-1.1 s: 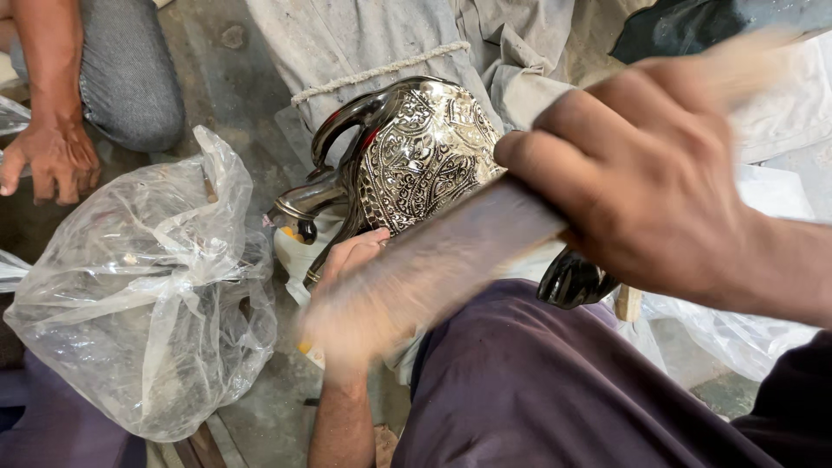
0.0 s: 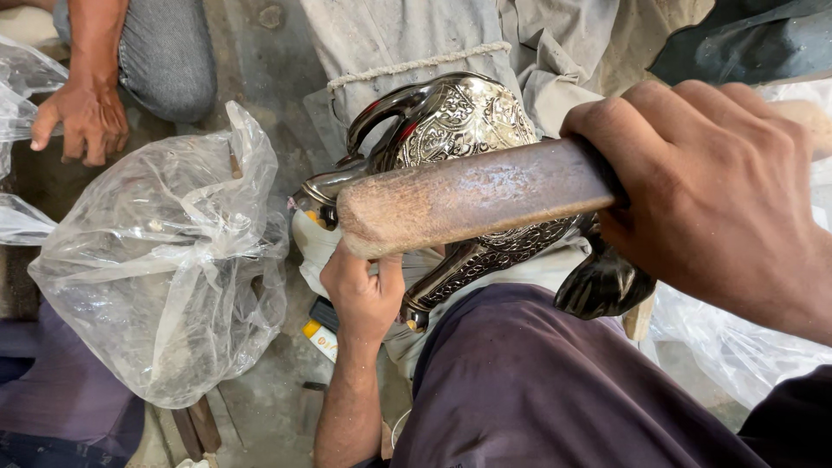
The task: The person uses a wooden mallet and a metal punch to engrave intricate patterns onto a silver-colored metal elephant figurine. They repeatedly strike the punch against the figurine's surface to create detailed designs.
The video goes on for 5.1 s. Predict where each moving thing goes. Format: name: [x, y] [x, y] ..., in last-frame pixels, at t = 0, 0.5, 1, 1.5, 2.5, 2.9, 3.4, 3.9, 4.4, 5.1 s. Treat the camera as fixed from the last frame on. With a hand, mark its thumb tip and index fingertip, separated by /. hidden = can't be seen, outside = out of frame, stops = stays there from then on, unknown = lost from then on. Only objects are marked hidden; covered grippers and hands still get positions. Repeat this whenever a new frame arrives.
wooden mallet: [572, 175] [579, 229] [585, 183] [577, 180] outside [529, 46] [542, 60] [556, 77] [556, 53] [526, 15]
metal punch: [373, 266] [342, 267] [311, 268] [317, 190] [373, 144] [381, 148] [389, 159] [388, 159] [375, 146] [383, 143]
left hand: [397, 240]/[382, 228] [406, 252]/[409, 233] [336, 266]/[311, 253] [346, 196]/[330, 177] [385, 169]/[378, 140] [394, 171]/[380, 139] [403, 180]/[386, 155] [402, 178]/[384, 154] [393, 166]/[385, 124] [400, 165]/[387, 144]
right hand: [602, 188]/[592, 122] [576, 209]/[574, 154] [569, 207]/[583, 169] [563, 208]/[581, 155] [583, 60]/outside [569, 32]/outside [577, 54]/outside [584, 74]/[552, 15] [605, 75]/[552, 6] [551, 32]/outside

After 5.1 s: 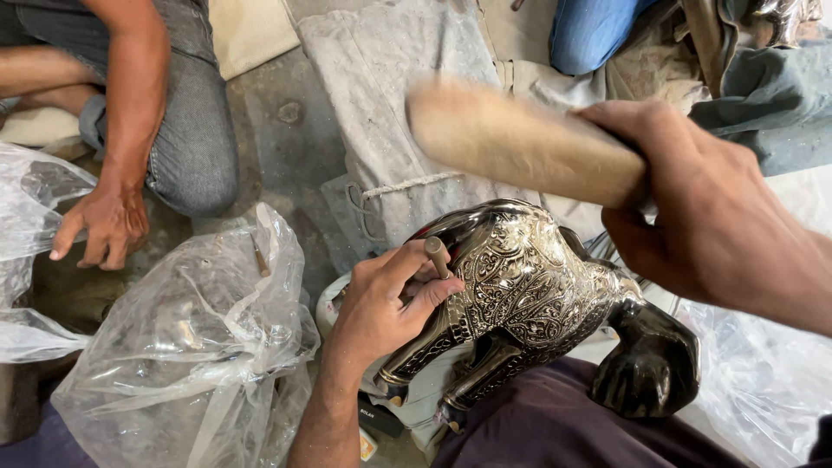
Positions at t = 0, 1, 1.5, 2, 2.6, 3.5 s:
wooden mallet: [591, 162] [509, 113] [618, 231] [644, 239] [636, 203] [656, 250]
metal punch: [441, 263] [424, 259] [436, 270] [449, 283] [459, 282] [476, 296]
left hand: [461, 286]/[444, 262] [454, 281]/[437, 268] [451, 291]/[476, 268] [463, 292]/[458, 276] [473, 308]/[462, 272] [460, 308]/[482, 285]
right hand: [617, 180]/[584, 139] [575, 136]/[512, 110] [627, 235]/[614, 177] [671, 244]/[654, 195] [658, 221]/[635, 170] [632, 255]/[643, 212]

